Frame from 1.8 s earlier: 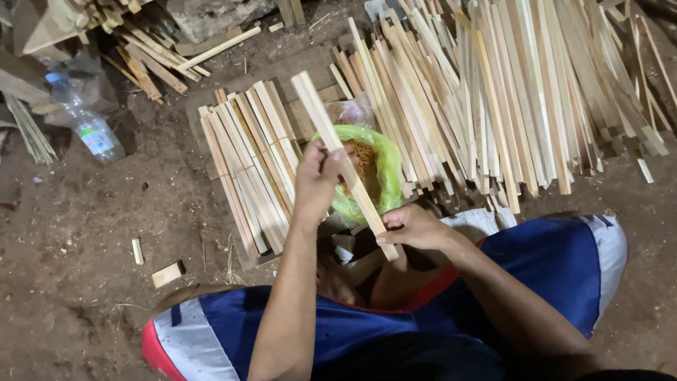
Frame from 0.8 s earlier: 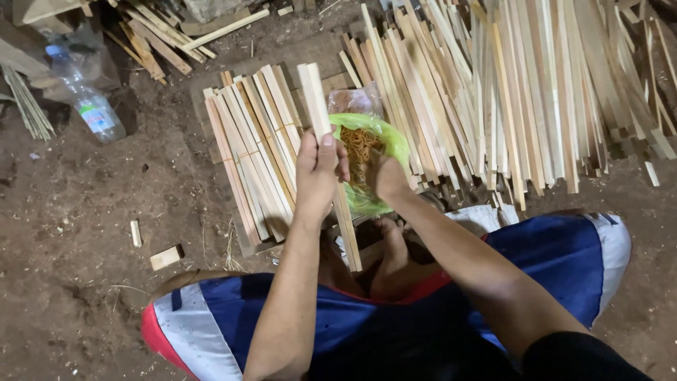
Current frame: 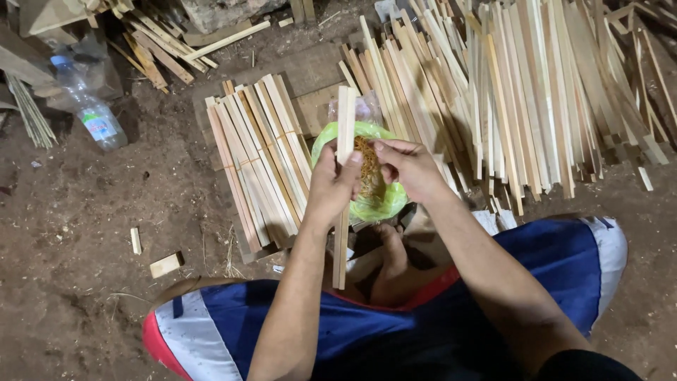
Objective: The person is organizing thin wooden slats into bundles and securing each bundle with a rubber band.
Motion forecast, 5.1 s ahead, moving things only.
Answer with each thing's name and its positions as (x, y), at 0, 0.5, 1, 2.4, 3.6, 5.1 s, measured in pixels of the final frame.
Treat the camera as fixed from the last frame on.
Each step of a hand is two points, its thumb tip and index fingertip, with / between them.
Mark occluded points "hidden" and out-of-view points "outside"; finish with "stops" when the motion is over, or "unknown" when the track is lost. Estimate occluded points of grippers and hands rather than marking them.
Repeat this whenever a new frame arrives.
bundle of wooden slats: (343, 185) (349, 189) (353, 188) (364, 190) (362, 197) (367, 190)
orange rubber band: (370, 148) (373, 152) (371, 158) (384, 166) (377, 163) (424, 158)
left hand: (356, 152)/(353, 143) (375, 162)/(367, 167) (380, 167)/(373, 172) (392, 169)/(386, 173) (382, 189)/(387, 171) (390, 188)/(378, 189)
right hand: (376, 145)/(374, 139) (383, 145)/(380, 144) (377, 149)/(376, 151) (398, 142)/(391, 143) (391, 179)/(379, 180) (451, 121)/(443, 132)

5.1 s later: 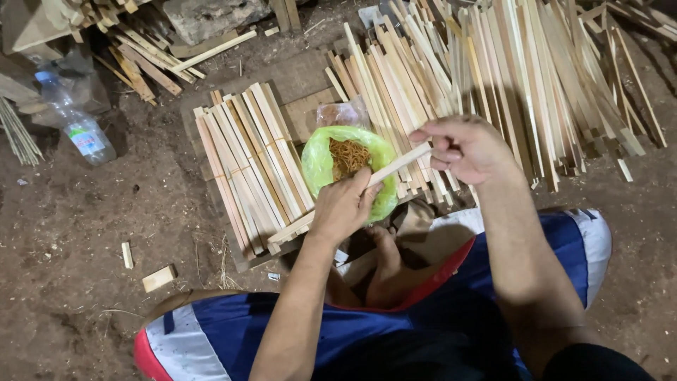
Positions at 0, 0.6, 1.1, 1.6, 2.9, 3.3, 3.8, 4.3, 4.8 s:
bundle of wooden slats: (354, 190) (365, 197) (404, 139) (397, 131) (290, 155) (283, 149) (286, 148) (288, 141) (288, 141)
orange rubber band: (407, 157) (375, 168) (410, 116) (394, 133) (282, 138) (276, 135) (280, 137) stops
left hand: (377, 188)/(366, 190) (383, 187)/(369, 177) (385, 181)/(396, 190) (382, 175)/(394, 187) (299, 181)/(290, 176) (293, 183)/(289, 178) (292, 187)/(293, 182) (356, 164)/(350, 152) (451, 173)/(445, 159)
right hand: (431, 120)/(424, 130) (377, 156)/(387, 136) (410, 88)/(406, 96) (382, 127)/(382, 128) (318, 208)/(319, 209) (311, 199)/(309, 201) (318, 194)/(308, 189) (373, 169)/(370, 159) (470, 138)/(481, 132)

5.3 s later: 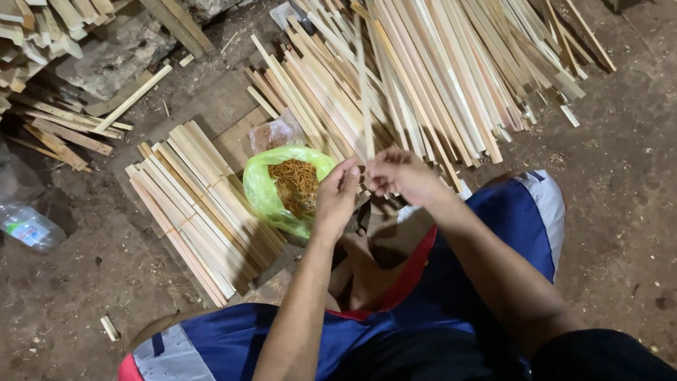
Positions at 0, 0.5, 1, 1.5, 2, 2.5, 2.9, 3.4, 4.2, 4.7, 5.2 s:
pale wooden slat: (365, 95) (296, 151) (331, 158) (328, 164) (320, 163) (304, 180) (295, 206) (294, 209) (281, 208) (256, 219) (262, 218)
tan wooden slat: hidden hidden (411, 69) (413, 75) (343, 159) (311, 174) (301, 200) (300, 205) (288, 204) (262, 215) (270, 214)
left hand: (355, 170)/(355, 159) (303, 163)/(306, 154) (337, 177)/(337, 163) (342, 179)/(338, 171) (330, 178)/(329, 175) (313, 186)/(311, 185) (261, 182)/(260, 175) (264, 177)/(254, 178) (255, 181)/(264, 175) (238, 184)/(250, 177) (267, 180)/(265, 177)
right hand: (369, 169)/(374, 167) (390, 153)/(392, 154) (431, 130)/(436, 129) (430, 136)/(437, 134) (355, 178)/(356, 176) (333, 220)/(336, 213) (334, 244)/(339, 236) (331, 256)/(333, 243) (312, 252)/(322, 244) (315, 195)/(315, 208) (296, 167)/(295, 165)

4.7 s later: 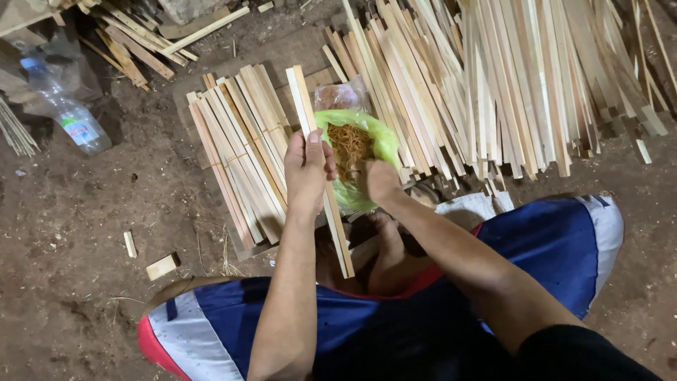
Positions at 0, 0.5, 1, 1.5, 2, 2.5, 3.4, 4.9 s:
pale wooden slat: (317, 174) (327, 174) (333, 184) (335, 183) (351, 193) (351, 183) (358, 175) (383, 121)
tan wooden slat: (325, 171) (336, 172) (341, 184) (341, 183) (355, 193) (355, 183) (360, 178) (391, 122)
orange rubber band: hidden (365, 133) (357, 141) (361, 139) (373, 159) (363, 147) (405, 130) (386, 124)
left hand: (312, 133)/(323, 130) (346, 137)/(340, 133) (357, 155)/(353, 152) (356, 155)/(335, 136) (369, 178)/(372, 176) (369, 163)/(372, 145) (396, 167)/(375, 170) (379, 158)/(390, 165)
right hand: (366, 169)/(362, 181) (370, 132)/(367, 130) (364, 138)/(362, 138) (374, 126)/(374, 129) (394, 127)/(391, 132) (384, 147)/(374, 147) (448, 96)/(426, 108) (380, 126)/(375, 139)

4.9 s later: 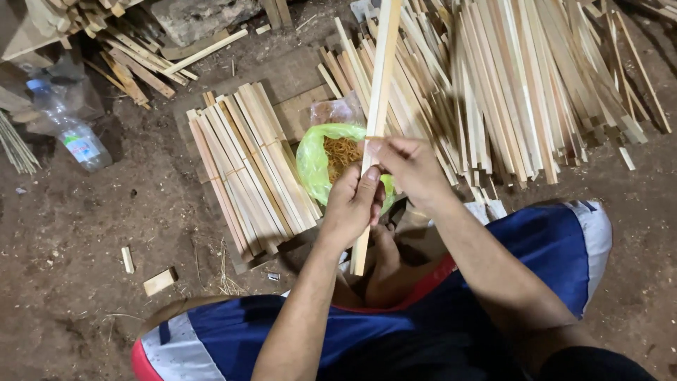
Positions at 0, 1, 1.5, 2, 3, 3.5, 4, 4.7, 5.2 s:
pale wooden slat: (371, 135) (280, 160) (274, 159) (272, 152) (280, 146) stops
tan wooden slat: (379, 135) (286, 160) (280, 157) (279, 151) (287, 145) stops
pinkish wooden slat: hidden hidden hidden hidden hidden (519, 83) (499, 93) (386, 142) (385, 136)
pinkish wooden slat: hidden hidden hidden hidden hidden hidden hidden (496, 77) (447, 101)
orange rubber band: (374, 138) (274, 145) (269, 141) (269, 140) hidden hidden hidden hidden hidden
left hand: (368, 170)/(380, 177) (290, 180)/(277, 172) (271, 189)/(267, 181) (275, 190)/(274, 178) (428, 171)/(420, 153) (444, 176)/(438, 159) (442, 168)/(440, 153) (390, 147)/(391, 140) (389, 143)/(386, 131)
right hand: (368, 139)/(364, 152) (307, 200)/(308, 196) (289, 196)/(288, 199) (296, 189)/(289, 188) (500, 135)/(502, 131) (517, 139)/(517, 136) (511, 143)/(518, 143) (493, 136)/(501, 131) (458, 146)/(456, 141)

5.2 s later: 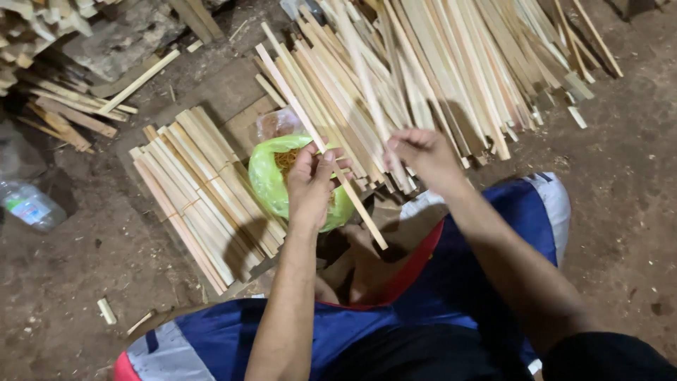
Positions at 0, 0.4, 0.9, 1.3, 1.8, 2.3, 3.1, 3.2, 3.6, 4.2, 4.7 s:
pinkish wooden slat: (322, 146) (297, 155) (291, 171) (291, 174) (277, 215) (279, 197) (252, 202) (260, 206) (281, 206) (301, 205) (271, 208)
pinkish wooden slat: (372, 101) (304, 146) (299, 164) (299, 170) (282, 209) (285, 193) (259, 199) (267, 203) (286, 205) (308, 207) (276, 205)
orange rubber band: hidden hidden hidden hidden hidden hidden (312, 168) (307, 162) (302, 180) (327, 136) hidden
left hand: (325, 152)/(323, 140) (305, 164)/(303, 153) (298, 176)/(293, 169) (300, 177)/(289, 173) (216, 174)/(188, 150) (251, 170)/(259, 158) (242, 172)/(258, 168) (260, 170)/(265, 167) (297, 178)/(299, 181) (322, 201)/(320, 205) (267, 172)/(272, 180)
right hand: (392, 142)/(391, 136) (343, 218)/(342, 199) (334, 232)/(337, 221) (335, 238)/(340, 229) (342, 264)/(345, 250) (327, 256)/(333, 248) (305, 169)/(309, 166) (306, 160)/(308, 159) (311, 173)/(307, 176) (343, 122)/(324, 121) (328, 197)/(339, 213)

